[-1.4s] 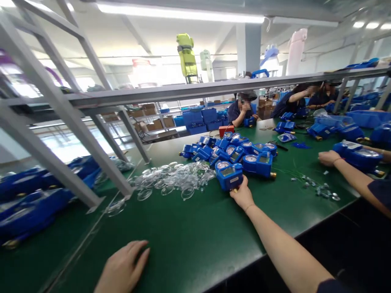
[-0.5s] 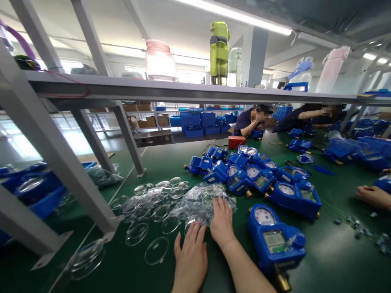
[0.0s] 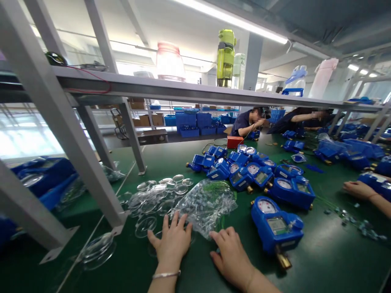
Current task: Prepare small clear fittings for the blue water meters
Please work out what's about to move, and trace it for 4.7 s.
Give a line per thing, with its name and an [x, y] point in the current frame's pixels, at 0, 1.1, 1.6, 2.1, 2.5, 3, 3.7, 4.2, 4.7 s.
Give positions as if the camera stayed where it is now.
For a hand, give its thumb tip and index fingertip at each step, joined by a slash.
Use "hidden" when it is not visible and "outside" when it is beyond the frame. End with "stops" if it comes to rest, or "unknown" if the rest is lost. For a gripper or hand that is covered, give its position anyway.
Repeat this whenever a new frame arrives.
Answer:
bunch of small clear fittings with green wires: hidden outside [231, 272] [194, 283] stops
small clear fitting with green wire: hidden hidden hidden hidden hidden hidden [358, 237] [360, 257] [361, 278]
left hand: [188, 223]/[188, 215] outside/[253, 265] [216, 258]/[210, 248] outside [250, 273]/[244, 252] outside [312, 236]/[309, 232] [322, 241]/[331, 256] [307, 236]/[314, 239]
right hand: [217, 254]/[210, 237] [234, 224]/[225, 221] outside/[276, 280] outside outside outside [342, 229]/[338, 225] [346, 239]/[332, 220] [323, 228]/[321, 231]

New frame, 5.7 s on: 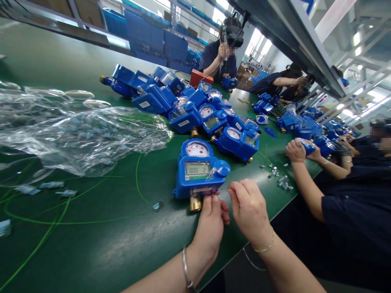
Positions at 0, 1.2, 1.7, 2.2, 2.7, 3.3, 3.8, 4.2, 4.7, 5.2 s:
small clear fitting with green wire: hidden [220, 226] [236, 203] [234, 208] [232, 215] [227, 218] [224, 221] [224, 220] [222, 225] [222, 229]
left hand: [218, 197]/[222, 195] [195, 252]/[193, 268] outside [218, 246]/[219, 249] [218, 224]/[220, 228] [216, 223]/[218, 227] [215, 226]/[218, 230] [213, 221]/[217, 225] [217, 226]/[220, 230] [219, 240]/[224, 232]
right hand: [232, 191]/[229, 191] [254, 240]/[250, 222] [235, 213]/[239, 192] [234, 216]/[229, 202] [233, 222]/[237, 215] [227, 225]/[231, 217] [222, 228]/[225, 219] [225, 227]/[226, 216] [226, 229]/[223, 223] [229, 228]/[226, 228]

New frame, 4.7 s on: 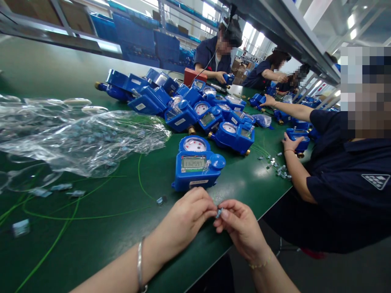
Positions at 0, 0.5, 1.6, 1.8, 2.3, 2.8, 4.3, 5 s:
small clear fitting with green wire: [220, 212] [220, 215] [217, 220] [216, 220] [215, 217] [214, 216] [209, 219] [210, 212]
left hand: [214, 212]/[218, 216] [216, 224]/[221, 217] [211, 225]/[221, 220] [211, 226]/[221, 221] [210, 222]/[220, 219] [210, 221]/[219, 220] [211, 211]/[207, 228] [211, 209]/[207, 226]
right hand: [223, 214]/[220, 209] [225, 213]/[223, 213] [226, 225]/[219, 227] [222, 228]/[216, 227] [220, 222]/[217, 229] [221, 215]/[222, 229] [214, 222]/[208, 228] [213, 217]/[207, 232]

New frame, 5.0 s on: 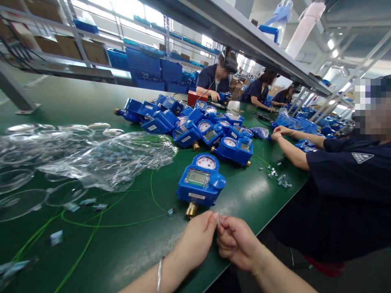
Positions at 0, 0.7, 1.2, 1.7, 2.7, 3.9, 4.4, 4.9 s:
blue water meter: [200, 181] [200, 181] [200, 181] [200, 181] [208, 182] [205, 199] stops
left hand: [219, 215]/[217, 231] [216, 211]/[212, 227] [213, 208]/[208, 223] unknown
right hand: [220, 224]/[216, 238] [218, 227]/[214, 229] [218, 222]/[214, 222] [214, 212]/[215, 225] [227, 191]/[219, 169] unknown

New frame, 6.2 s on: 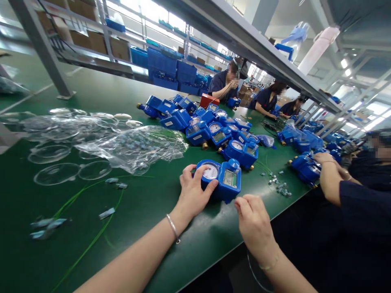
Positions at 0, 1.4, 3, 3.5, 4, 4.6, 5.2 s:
small clear fitting with green wire: hidden hidden hidden hidden [239, 233] [235, 218] [234, 219]

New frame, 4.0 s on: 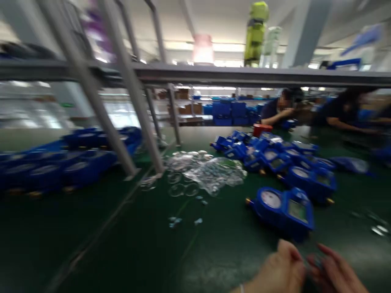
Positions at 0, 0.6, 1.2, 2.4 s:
small clear fitting with green wire: [318, 264] [313, 243] [311, 243] [307, 242]
left hand: [310, 265]/[313, 262] [309, 246]/[311, 256] [303, 244]/[306, 255] [297, 243]/[297, 237]
right hand: [319, 250]/[313, 244] [325, 245]/[312, 238] [320, 246]/[309, 239] [307, 249]/[308, 240]

